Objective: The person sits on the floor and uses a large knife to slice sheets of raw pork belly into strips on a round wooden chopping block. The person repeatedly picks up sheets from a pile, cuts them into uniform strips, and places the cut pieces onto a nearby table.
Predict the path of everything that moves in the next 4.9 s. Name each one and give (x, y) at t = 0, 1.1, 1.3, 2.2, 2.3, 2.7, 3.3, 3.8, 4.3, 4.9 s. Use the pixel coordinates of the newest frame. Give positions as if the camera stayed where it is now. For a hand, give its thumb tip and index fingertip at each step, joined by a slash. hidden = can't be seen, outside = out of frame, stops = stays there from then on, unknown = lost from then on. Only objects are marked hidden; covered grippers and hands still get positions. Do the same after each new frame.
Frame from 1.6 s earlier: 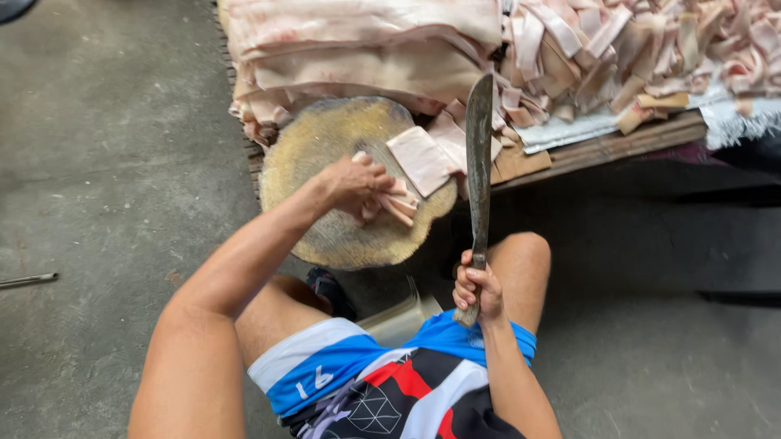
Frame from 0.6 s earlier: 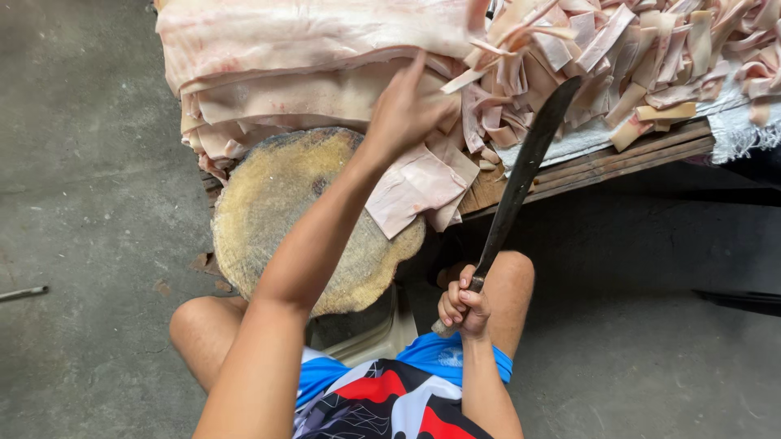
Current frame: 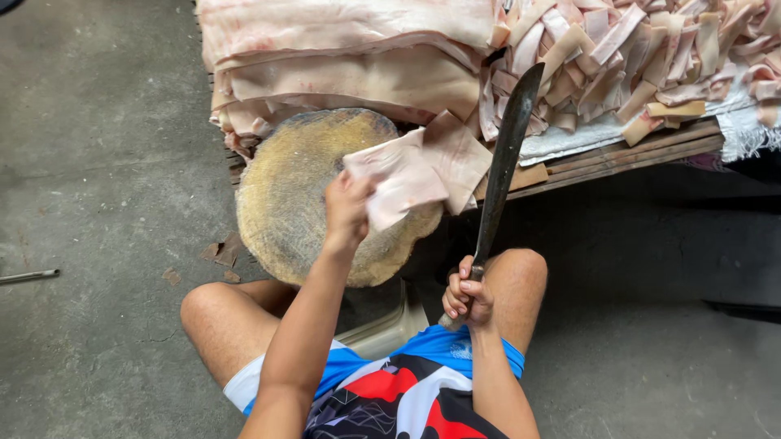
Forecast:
large knife: (497, 193) (464, 159) (361, 219) (451, 174) (366, 188) (362, 171) (367, 205) (355, 190) (339, 194) (330, 181)
small rectangular pork sheet: (394, 179) (321, 234) (318, 236) (316, 235) (318, 229) (305, 229) (288, 253) (306, 243) (291, 245) (283, 242)
left hand: (372, 181)/(370, 168) (281, 229)/(283, 214) (280, 231)/(283, 215) (287, 229)/(289, 213) (289, 226)/(291, 212) (293, 223)/(293, 208) (299, 219)/(303, 205) (293, 225)/(290, 223) (285, 217)/(286, 214) (273, 218)/(271, 206)
right hand: (465, 283)/(464, 275) (428, 328)/(444, 313) (394, 292)/(389, 266) (419, 334)/(435, 315) (398, 308)/(400, 284) (405, 301)/(406, 264) (397, 281)/(397, 252) (405, 334)/(409, 315) (392, 306)/(391, 272) (389, 305)/(385, 274)

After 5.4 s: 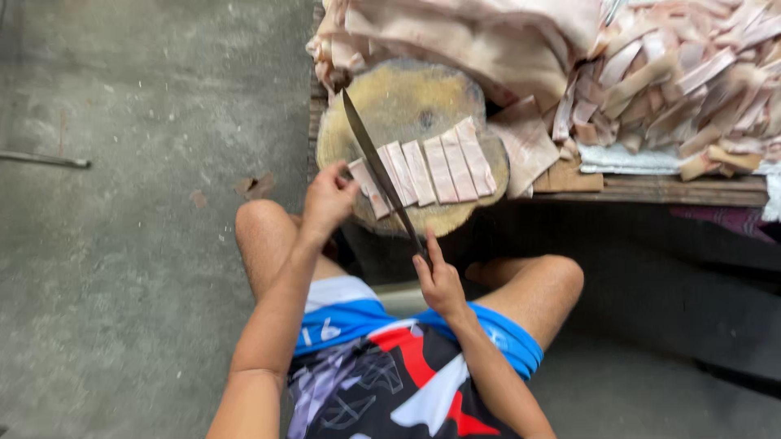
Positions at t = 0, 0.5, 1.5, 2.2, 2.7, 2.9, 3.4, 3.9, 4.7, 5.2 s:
large knife: (389, 193) (505, 193) (477, 196) (523, 198) (573, 198) (566, 186) (461, 179) (458, 170) (481, 206) (458, 178)
bunch of pork strips: (442, 167) (472, 163) (480, 174) outside hidden hidden hidden hidden hidden hidden
wide square pork sheet: (525, 144) (525, 144) (525, 144) (525, 144) (508, 144) (542, 141) (398, 184) (395, 179) (400, 183) (391, 180)
left hand: (355, 184)/(345, 164) (415, 164)/(411, 142) (405, 193)/(426, 177) (609, 71)/(598, 50) (501, 189)/(509, 157) (516, 146)/(520, 139) (386, 149)/(386, 143) (379, 149)/(382, 140) (369, 151)/(372, 143) (364, 147)/(367, 139)
right hand: (418, 260)/(431, 228) (502, 258)/(487, 262) (473, 249)/(467, 254) (493, 249)/(492, 258) (532, 246)/(528, 255) (526, 248)/(522, 256) (458, 262)/(459, 265) (467, 247)/(482, 218) (467, 251)/(478, 223) (462, 238)/(471, 208)

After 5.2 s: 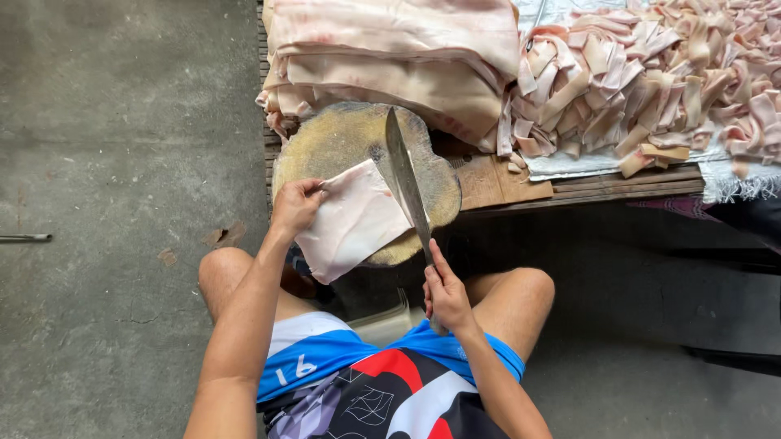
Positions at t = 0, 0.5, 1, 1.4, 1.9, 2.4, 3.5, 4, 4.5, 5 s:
large knife: (416, 210) (402, 203) (455, 161) (395, 210) (409, 199) (382, 212) (391, 207) (393, 205) (373, 192) (379, 210)
wide square pork sheet: (351, 219) (357, 217) (349, 222) (348, 224) (344, 202) (351, 219) (324, 208) (337, 211) (341, 212) (337, 225)
left hand: (324, 190)/(327, 182) (327, 194)/(327, 185) (327, 194)/(326, 187) (337, 199)/(331, 193) (313, 191)/(310, 189) (316, 215)/(305, 203) (301, 215)/(292, 210) (307, 219)/(306, 218) (309, 224)/(311, 224) (308, 226)/(311, 226)
right hand: (428, 267)/(432, 236) (424, 275)/(426, 245) (438, 297)/(432, 273) (422, 274)/(422, 245) (427, 266)/(430, 236) (405, 283)/(406, 251) (418, 283)/(421, 252) (418, 282)/(419, 251) (406, 280)/(407, 245) (403, 286)/(404, 256)

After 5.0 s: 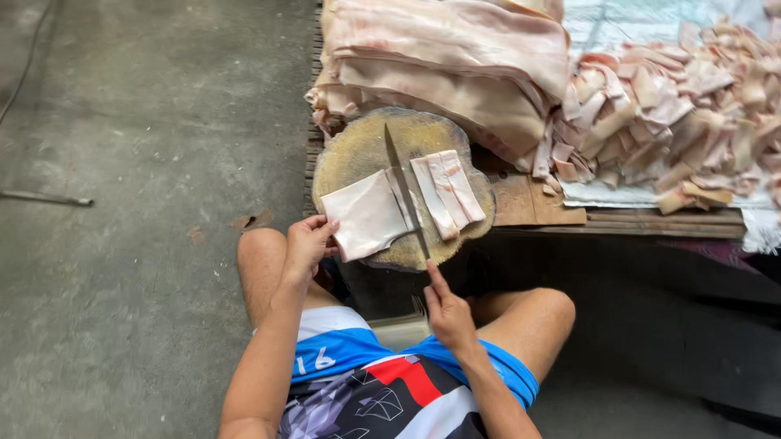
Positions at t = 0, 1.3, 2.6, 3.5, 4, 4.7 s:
large knife: (409, 205) (387, 205) (534, 207) (527, 220) (564, 220) (549, 230)
bunch of pork strips: (447, 193) (447, 193) (461, 176) (448, 185) (552, 107) hidden
long pork sheet: (445, 35) (445, 35) (445, 35) (445, 35) (445, 35) (451, 88)
left hand: (336, 214)/(339, 214) (355, 212)/(355, 213) (423, 194)/(478, 173) (452, 224)/(469, 220) (524, 157)/(527, 138) (521, 140)/(513, 103)
right hand: (425, 282)/(429, 253) (411, 282)/(413, 252) (506, 274)/(523, 246) (503, 275)/(516, 251) (536, 277)/(545, 252) (526, 275)/(525, 255)

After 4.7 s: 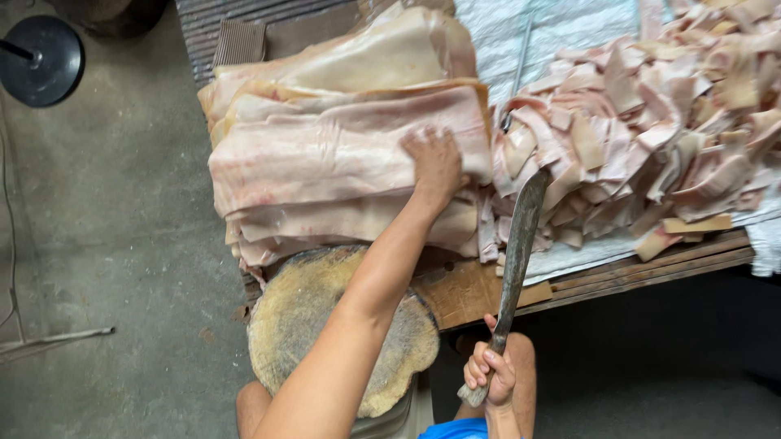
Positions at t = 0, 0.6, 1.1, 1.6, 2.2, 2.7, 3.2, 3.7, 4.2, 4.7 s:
large knife: (511, 283) (512, 285) (538, 290) (398, 274) outside (382, 286) (367, 280) (369, 294) (347, 311) (363, 306)
long pork sheet: (351, 152) (259, 65) (178, 95) (316, 298) (314, 292) (317, 281) (314, 289) (310, 287) (317, 300) (304, 313)
left hand: (462, 171)/(443, 126) (272, 38)/(269, 24) outside/(12, 119) (198, 385)/(207, 337) (246, 326)/(196, 301) (246, 319)/(232, 295) (240, 329)/(229, 308) (239, 315)/(235, 296) (244, 325)/(241, 309) (246, 320)/(240, 301)
right hand: (489, 352)/(489, 316) (491, 366)/(489, 325) (506, 368)/(508, 328) (423, 361)/(431, 324) outside (422, 366)/(421, 332) (405, 342)/(401, 309) (407, 370)/(407, 338) (391, 392)/(387, 353) (400, 370)/(393, 349)

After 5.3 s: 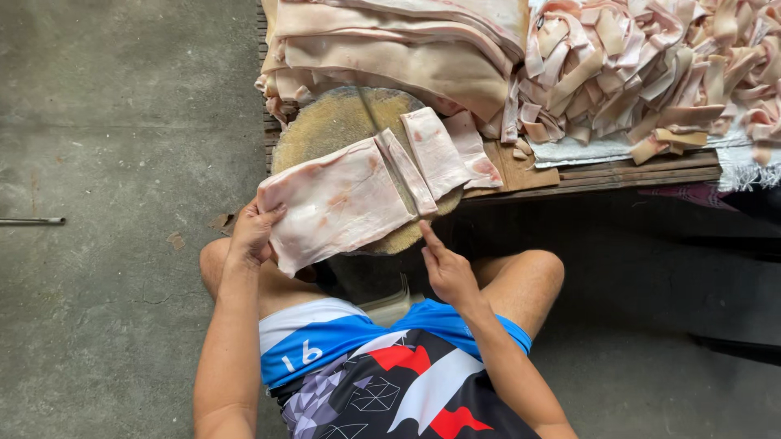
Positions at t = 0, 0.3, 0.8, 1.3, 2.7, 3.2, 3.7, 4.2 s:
large knife: (395, 177) (411, 166) (413, 169) (385, 196) (420, 163) (379, 185) (381, 201) (384, 216)
long pork sheet: (336, 205) (336, 207) (337, 207) (343, 213) (335, 201) (342, 203) (345, 206) (329, 221)
narrow pork strip: (409, 172) (410, 174) (399, 167) (399, 167) (405, 146) (403, 158) stops
left hand: (285, 206)/(285, 192) (285, 207)/(285, 192) (290, 207)/(290, 194) (294, 209)/(291, 192) (298, 206)/(292, 191) (302, 200)/(298, 185) (303, 205)/(299, 192) (297, 204)/(297, 190)
right hand: (427, 252)/(428, 222) (437, 256)/(441, 224) (440, 263)/(443, 227) (412, 269)/(409, 242) (439, 240)/(443, 211) (408, 256)/(407, 225) (422, 274)/(421, 246) (417, 284)/(415, 253)

